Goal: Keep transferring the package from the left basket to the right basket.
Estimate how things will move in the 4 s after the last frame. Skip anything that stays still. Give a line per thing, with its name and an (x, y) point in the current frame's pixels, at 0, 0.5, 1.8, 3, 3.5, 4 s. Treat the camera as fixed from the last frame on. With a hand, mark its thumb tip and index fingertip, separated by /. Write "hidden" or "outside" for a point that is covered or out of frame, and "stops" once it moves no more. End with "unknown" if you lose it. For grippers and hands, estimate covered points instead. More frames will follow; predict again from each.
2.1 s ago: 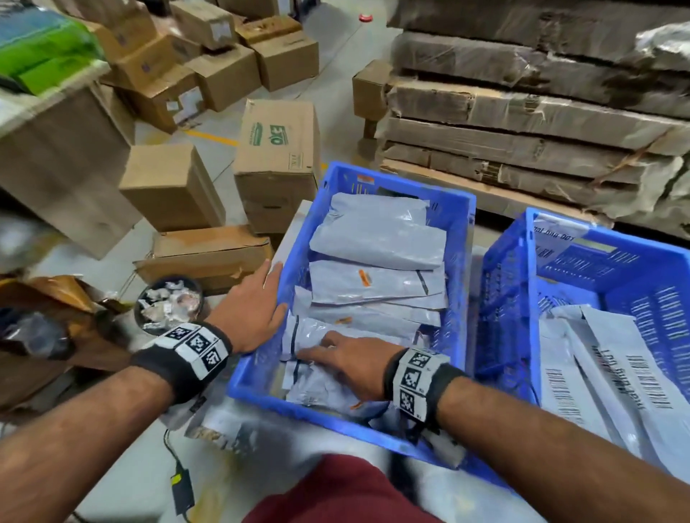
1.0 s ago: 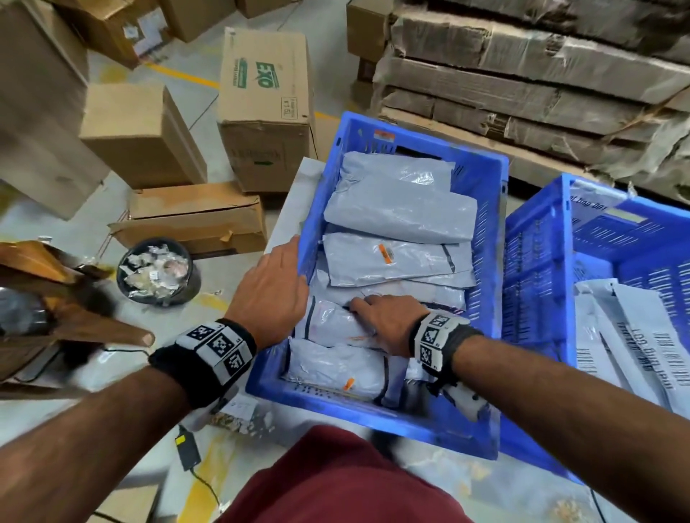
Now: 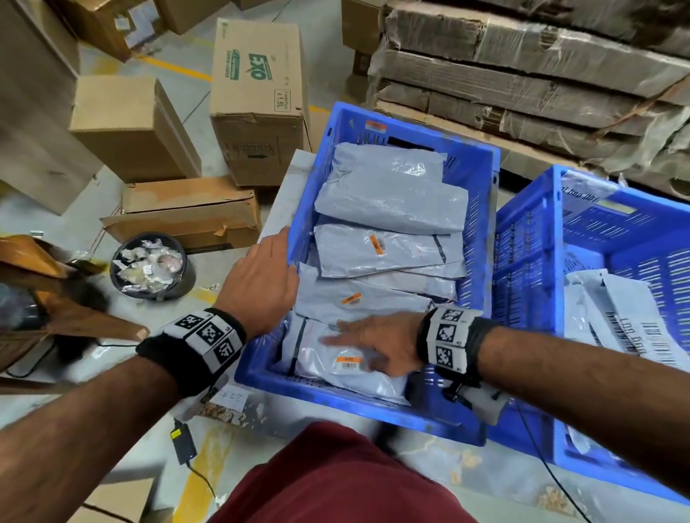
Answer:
small grey barcode mailer: hidden hidden hidden (357, 283) (364, 273) (556, 239)
wide grey mailer with orange sticker: (356, 300) (342, 305) (350, 354) stops
left hand: (293, 267)/(284, 231) (291, 266)/(286, 231) (291, 266)/(286, 231) (293, 267)/(287, 232) (292, 270)/(284, 235) (359, 274)/(335, 225)
right hand: (366, 359)/(322, 332) (378, 322)/(342, 294) (388, 295)/(373, 279) (397, 328)/(352, 262) (397, 309)/(363, 254) (563, 307)/(576, 236)

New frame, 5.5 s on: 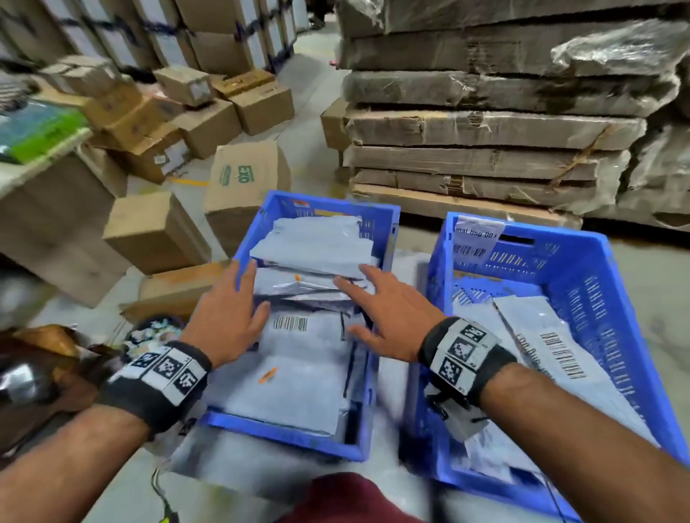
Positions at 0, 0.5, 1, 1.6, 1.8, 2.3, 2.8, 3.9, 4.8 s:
small grey barcode mailer: (302, 326) (287, 325) (292, 331) (286, 329) (284, 326) (337, 296) (507, 297) (525, 324) (525, 324)
left hand: (267, 302)/(250, 270) (221, 310)/(218, 279) (218, 306)/(219, 274) (217, 308)/(218, 273) (218, 308)/(216, 277) (258, 307)/(256, 272) (443, 375)/(428, 320) (378, 330)/(355, 281) (224, 301)/(222, 276)
right hand: (350, 325)/(341, 274) (309, 336)/(295, 323) (306, 336)/(276, 309) (280, 332)/(263, 309) (283, 336)/(267, 305) (349, 335)/(335, 272) (504, 329)/(529, 279) (420, 309)/(428, 260) (304, 365)/(294, 344)

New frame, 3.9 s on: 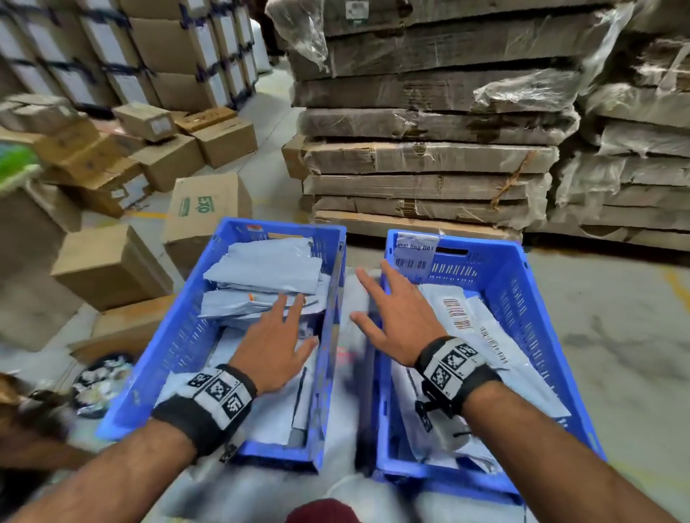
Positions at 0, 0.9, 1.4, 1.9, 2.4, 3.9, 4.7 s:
flat grey barcode mailer: hidden hidden hidden hidden hidden (261, 386) (263, 348)
wide grey mailer with orange sticker: (264, 415) (264, 415) (264, 415) (264, 415) (264, 415) (246, 422) (237, 388)
left hand: (318, 336)/(299, 293) (175, 324)/(173, 300) (175, 323)/(176, 299) (176, 323)/(179, 302) (176, 322)/(179, 302) (176, 325)/(176, 304) (176, 329)/(165, 297)
right hand: (353, 312)/(360, 269) (258, 381)/(250, 363) (249, 362)/(250, 351) (269, 353)/(263, 344) (274, 346)/(264, 337) (247, 400)/(229, 360) (234, 367)/(229, 320)

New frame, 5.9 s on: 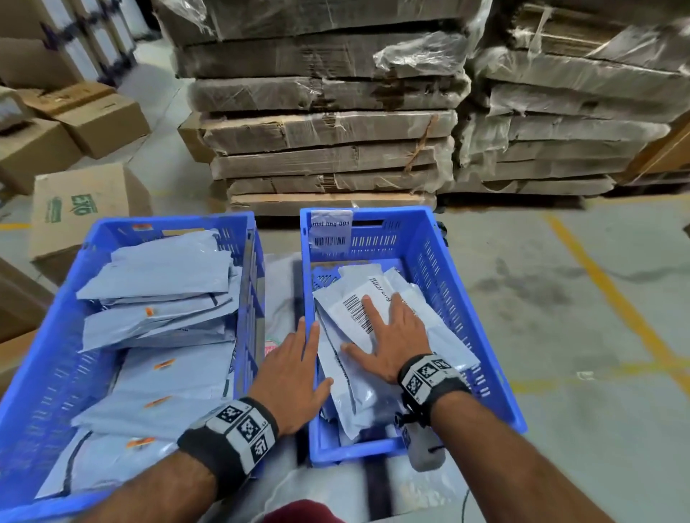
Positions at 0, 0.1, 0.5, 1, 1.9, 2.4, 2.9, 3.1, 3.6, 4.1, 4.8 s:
flat grey barcode mailer: (369, 315) (367, 314) (398, 308) stops
wide grey mailer with orange sticker: (151, 413) (151, 413) (151, 413) (151, 413) (107, 448) (117, 430) (127, 419) (126, 427) (107, 441) (118, 446) (120, 436)
left hand: (332, 378)/(312, 329) (331, 380)/(312, 328) (285, 348)/(266, 303) (40, 380)/(11, 349) (49, 361)/(49, 332) stops
right hand: (345, 342)/(368, 295) (343, 343)/(368, 296) (296, 279)/(307, 241) (154, 385)/(153, 362) (146, 450)/(124, 452) (143, 428)/(146, 415) (150, 388)/(152, 379) (148, 418)/(164, 355) (135, 435)/(135, 421) (129, 440)/(150, 418) (132, 418)/(139, 401)

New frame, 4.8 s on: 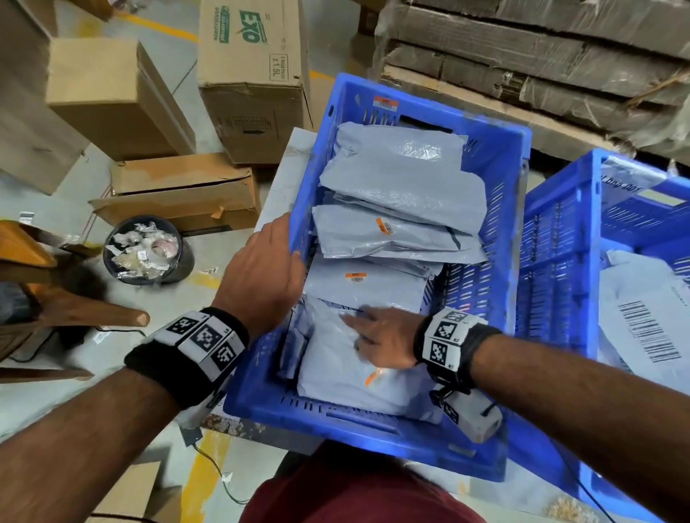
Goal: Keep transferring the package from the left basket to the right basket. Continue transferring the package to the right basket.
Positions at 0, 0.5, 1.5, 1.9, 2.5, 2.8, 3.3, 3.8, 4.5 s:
wide grey mailer with orange sticker: (361, 369) (370, 380) stops
long plain grey mailer: (403, 192) (403, 192) (403, 192) (393, 173) (402, 241) (377, 352) (389, 399) stops
flat grey mailer with orange sticker: (363, 284) (361, 274) (384, 246) (392, 294) (392, 294) (392, 294) (392, 294) (382, 292) (371, 291)
small glossy mailer with orange sticker: hidden hidden hidden hidden hidden (396, 229) (390, 226) (373, 277) (356, 350)
right hand: (352, 341)/(343, 315) (357, 295)/(357, 283) (386, 255)/(386, 237) (432, 204)/(417, 189) (437, 229)/(433, 227) (395, 325)/(393, 318) (403, 271)/(397, 208) (383, 308)/(362, 253) (387, 320)/(373, 264)

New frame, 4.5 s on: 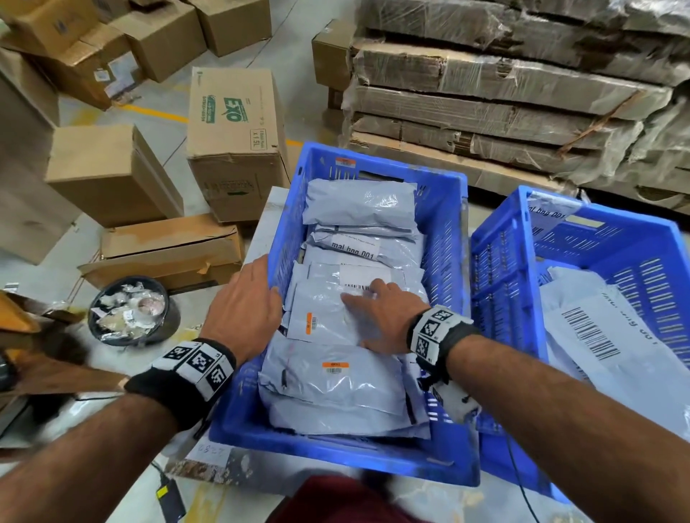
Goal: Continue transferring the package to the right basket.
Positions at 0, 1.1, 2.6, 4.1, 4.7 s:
small glossy barcode mailer: (364, 278) (342, 288) (628, 260) (628, 321) (628, 321)
grey barcode mailer: hidden (365, 276) (365, 276) (365, 276) (341, 279)
flat grey mailer with orange sticker: (345, 318) (335, 334) stops
left hand: (273, 287)/(269, 264) (272, 288)/(271, 261) (450, 307)/(421, 249) (367, 280)/(330, 233) (273, 303)/(269, 247)
right hand: (362, 345)/(346, 295) (353, 315)/(334, 270) (634, 300)/(663, 251) (445, 315)/(436, 250) (359, 313)/(325, 276)

